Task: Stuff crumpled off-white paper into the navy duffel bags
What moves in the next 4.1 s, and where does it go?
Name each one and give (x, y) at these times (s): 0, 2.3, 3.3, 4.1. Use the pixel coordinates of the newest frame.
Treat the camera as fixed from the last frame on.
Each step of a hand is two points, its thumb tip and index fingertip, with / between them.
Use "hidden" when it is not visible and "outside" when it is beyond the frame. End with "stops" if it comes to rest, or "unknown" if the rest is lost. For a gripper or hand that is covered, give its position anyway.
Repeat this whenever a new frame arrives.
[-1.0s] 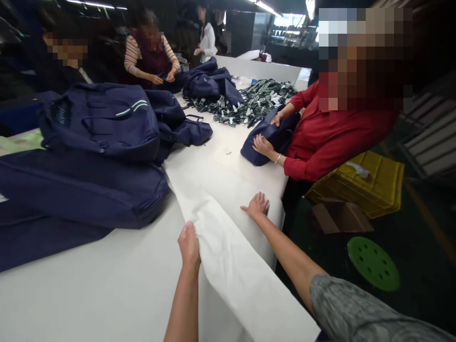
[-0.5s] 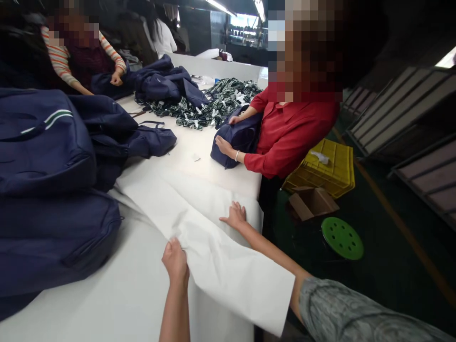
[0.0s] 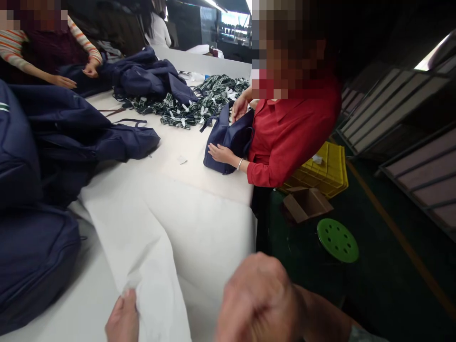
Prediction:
large off-white paper sheet: (139, 271) (164, 297) outside outside
left hand: (135, 289)/(138, 295) (150, 272)/(159, 262) outside unknown
right hand: outside/(204, 341) (106, 280)/(131, 256) unknown

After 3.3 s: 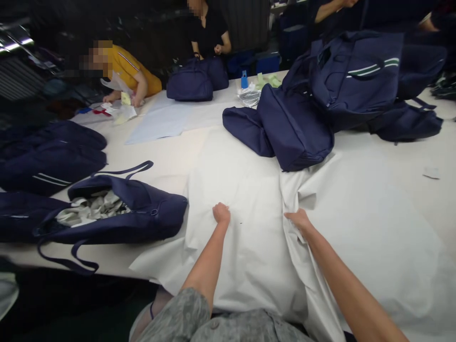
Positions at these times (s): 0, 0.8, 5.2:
large off-white paper sheet: (264, 228) (232, 222) (281, 169)
navy duffel bag: (296, 130) (296, 130) (295, 98)
left hand: (225, 206)/(224, 207) (199, 197)/(194, 194) (293, 130)/(282, 129)

